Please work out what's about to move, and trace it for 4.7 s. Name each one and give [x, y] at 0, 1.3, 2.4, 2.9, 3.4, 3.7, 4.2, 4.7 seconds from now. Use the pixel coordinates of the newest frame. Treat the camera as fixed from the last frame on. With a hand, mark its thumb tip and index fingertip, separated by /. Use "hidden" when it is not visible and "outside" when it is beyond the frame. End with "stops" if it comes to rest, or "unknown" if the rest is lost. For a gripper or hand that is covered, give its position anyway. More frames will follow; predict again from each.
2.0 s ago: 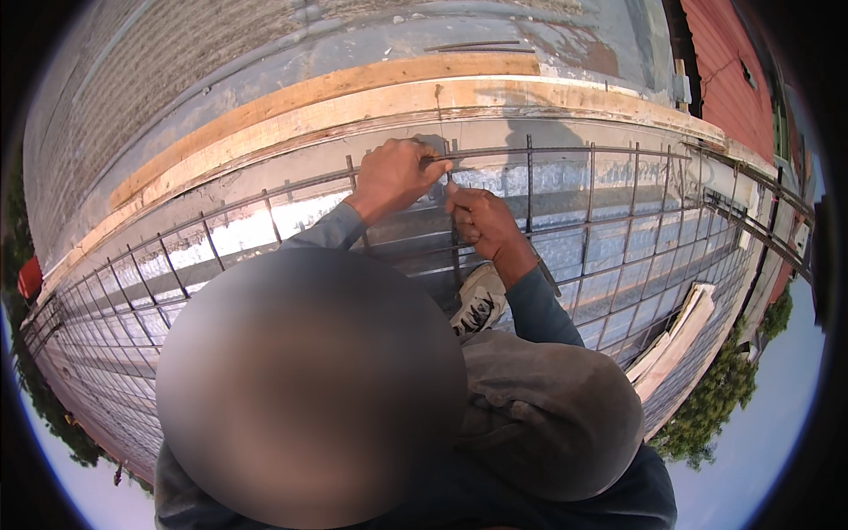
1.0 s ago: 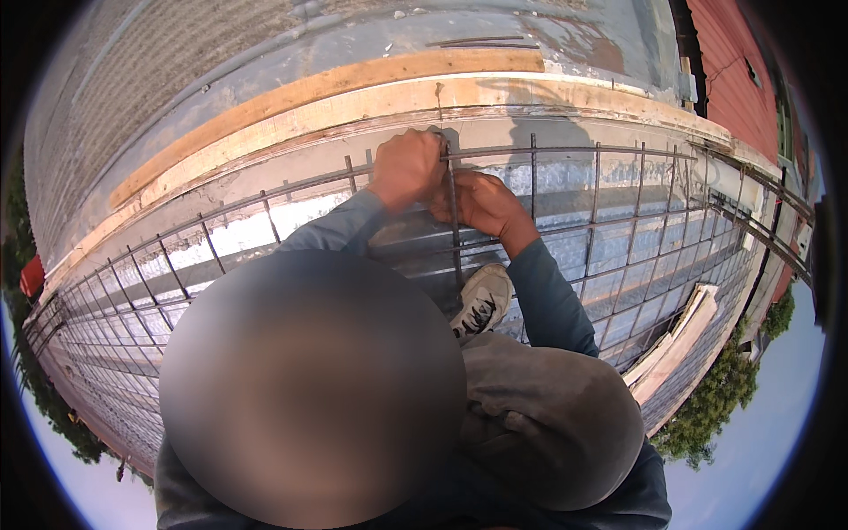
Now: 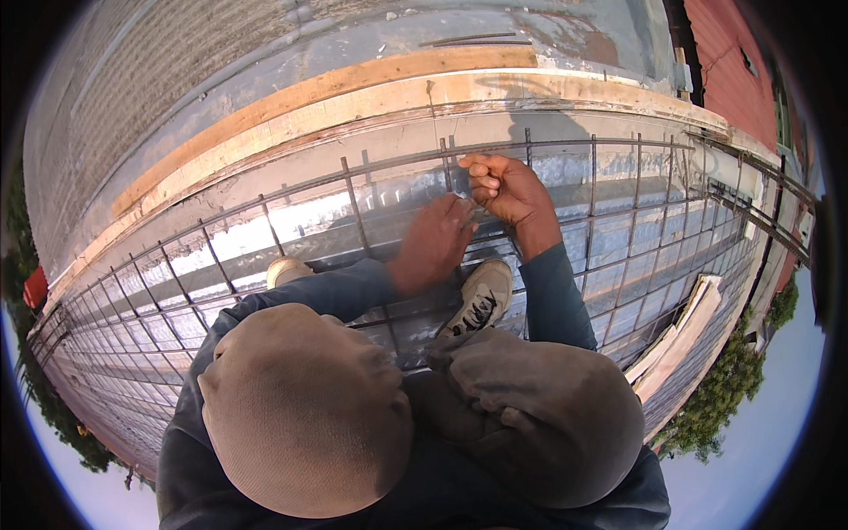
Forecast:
thin tie wire: [458, 180] [515, 190] [515, 129] [522, 132] [448, 156] [453, 157] [544, 83] [440, 167]
left hand: [473, 226]/[473, 211] [514, 183]/[522, 187] [435, 88]/[408, 81] [429, 141]/[408, 83] [429, 147]/[408, 81] [431, 145]/[410, 82] [433, 145]/[411, 80] [425, 195]/[419, 167]
right hand: [478, 156]/[464, 160] [512, 203]/[498, 186] [529, 126]/[510, 127] [519, 135]/[501, 140] [459, 157]/[457, 159] [470, 151]/[471, 159] [532, 120]/[517, 130] [473, 134]/[455, 160]

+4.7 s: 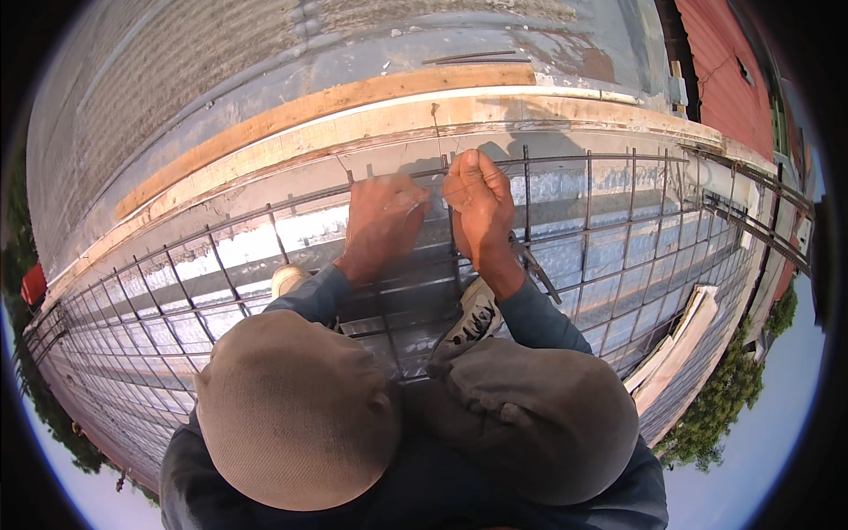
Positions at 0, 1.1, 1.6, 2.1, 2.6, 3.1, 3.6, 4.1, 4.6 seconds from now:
thin tie wire: [437, 183] [422, 181] [432, 155] [445, 154] [432, 149] [447, 158] [448, 172] [443, 190] [450, 196]
left hand: [422, 209]/[417, 182] [422, 191]/[431, 190] [425, 172]/[425, 186] [433, 154]/[423, 155] [432, 155]/[423, 154] [439, 154]/[426, 151] [439, 161]/[425, 155] [438, 170]/[432, 157] [462, 175]/[452, 168]
right hand: [468, 151]/[452, 175] [385, 207]/[371, 189] [478, 159]/[469, 148] [469, 156]/[458, 144] [442, 164]/[437, 148] [453, 160]/[451, 153] [489, 180]/[486, 195] [448, 212]/[468, 222] [452, 234]/[458, 230]

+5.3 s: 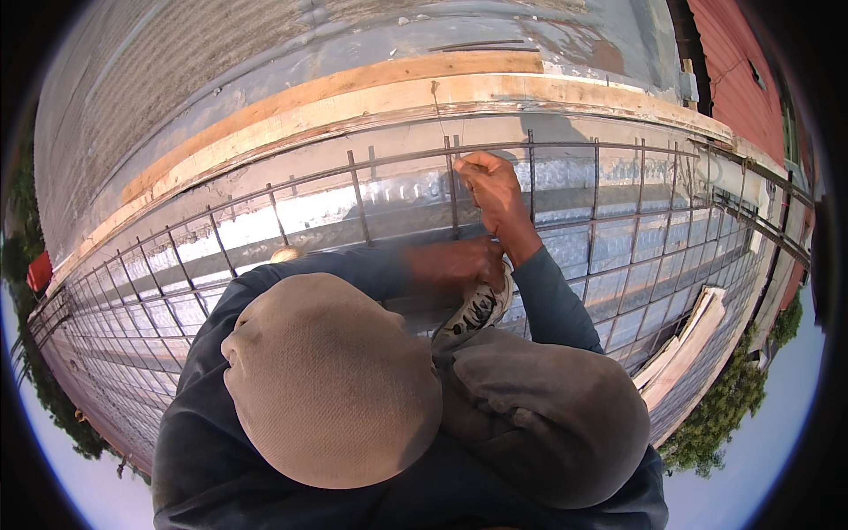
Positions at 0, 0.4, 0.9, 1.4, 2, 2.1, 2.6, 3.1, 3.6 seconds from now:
thin tie wire: [453, 164] [461, 168] [449, 166] [450, 168] [445, 151] [443, 149] [445, 153] [437, 143] [430, 130]
left hand: [482, 296]/[497, 295] [458, 218]/[466, 207] [444, 165]/[457, 165] [434, 170]/[440, 175] [426, 146]/[437, 153] [426, 146]/[438, 151] [435, 147]/[447, 153] [417, 135]/[434, 143] [395, 120]/[418, 123]
right hand: [455, 164]/[452, 170] [465, 162]/[468, 175] [454, 162]/[456, 182] [463, 174]/[460, 175] [459, 151]/[454, 144] [458, 148]/[453, 141] [453, 162]/[450, 150] [443, 152]/[441, 140] [437, 144]/[437, 140]

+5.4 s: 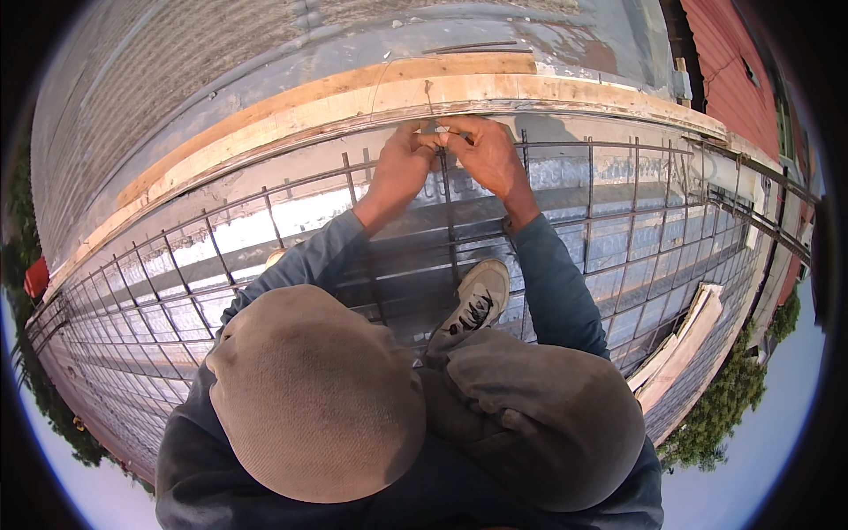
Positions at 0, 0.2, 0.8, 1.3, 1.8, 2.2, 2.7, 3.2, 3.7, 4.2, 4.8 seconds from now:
thin tie wire: [436, 134] [456, 138] [456, 154] [453, 155] [431, 145] [424, 130] [416, 139] [435, 132] [437, 136] [444, 153] [448, 151]
left hand: [428, 148]/[430, 128] [428, 157]/[428, 126] [463, 156]/[460, 160] [391, 191]/[396, 200] [325, 137]/[335, 141] [358, 150]/[357, 147] [360, 158]/[354, 144] [360, 162]/[355, 144] [367, 160]/[369, 151] [437, 199]/[440, 193] [435, 197]/[439, 192]
right hand: [449, 133]/[445, 128] [466, 145]/[457, 142] [461, 186]/[450, 185] [470, 169]/[465, 153] [434, 152]/[445, 142] [441, 139]/[429, 127] [431, 145]/[421, 141] [460, 150]/[455, 138] [469, 156]/[469, 152] [464, 155]/[462, 153] [464, 153]/[469, 148]

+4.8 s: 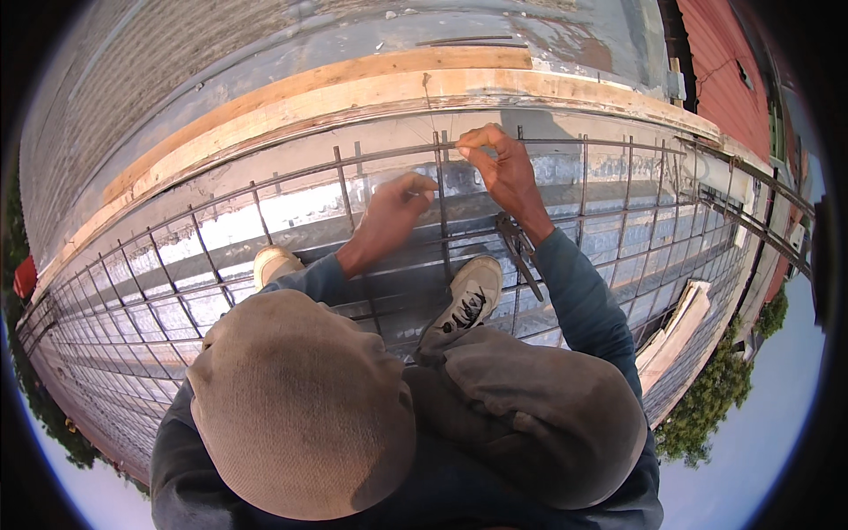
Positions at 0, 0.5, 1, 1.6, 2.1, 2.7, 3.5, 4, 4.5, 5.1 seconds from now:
metal pincer pliers: [518, 249] [518, 249] [520, 249] [521, 249] [476, 222] [458, 220] [457, 221] [481, 198] [492, 191] [490, 200]
left hand: [430, 196]/[434, 191] [420, 182]/[430, 176] [442, 159]/[457, 166] [435, 168]/[443, 171] [432, 172]/[437, 179] [432, 177]/[438, 183] [417, 154]/[416, 145] [438, 148]/[442, 143] stops
right hand: [462, 152]/[467, 147] [464, 188]/[477, 191] [483, 223]/[463, 215] [523, 280]/[536, 244] [467, 248]/[459, 236] [450, 246]/[452, 250] [441, 239]/[456, 248] [482, 223]/[492, 221] [499, 216]/[504, 207] [491, 228]/[489, 212]

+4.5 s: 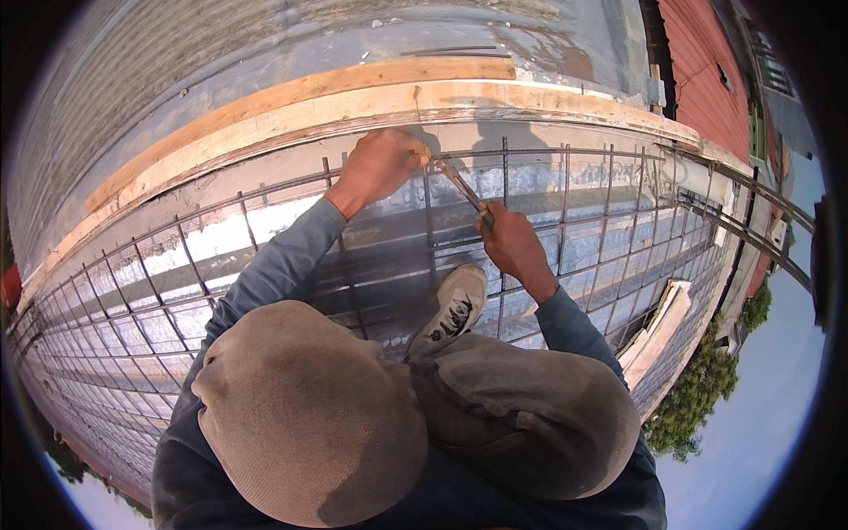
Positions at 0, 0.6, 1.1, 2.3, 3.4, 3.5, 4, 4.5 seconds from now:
metal pincer pliers: [473, 200] [470, 210] [468, 208] [471, 223] [467, 274] [469, 274] [462, 276] [460, 276]
left hand: [421, 160]/[425, 158] [421, 161]/[423, 159] [418, 160]/[422, 157] [421, 161]/[425, 158] [437, 169]/[419, 145] [438, 168]/[421, 145] [410, 147]/[412, 143] [422, 178]/[413, 157]
right hand: [481, 225]/[485, 216] [473, 237]/[470, 221] [462, 235]/[472, 236] [468, 253]/[479, 258] [470, 284]/[482, 273] [464, 283]/[475, 272] [451, 285]/[471, 270] [449, 286]/[469, 273]

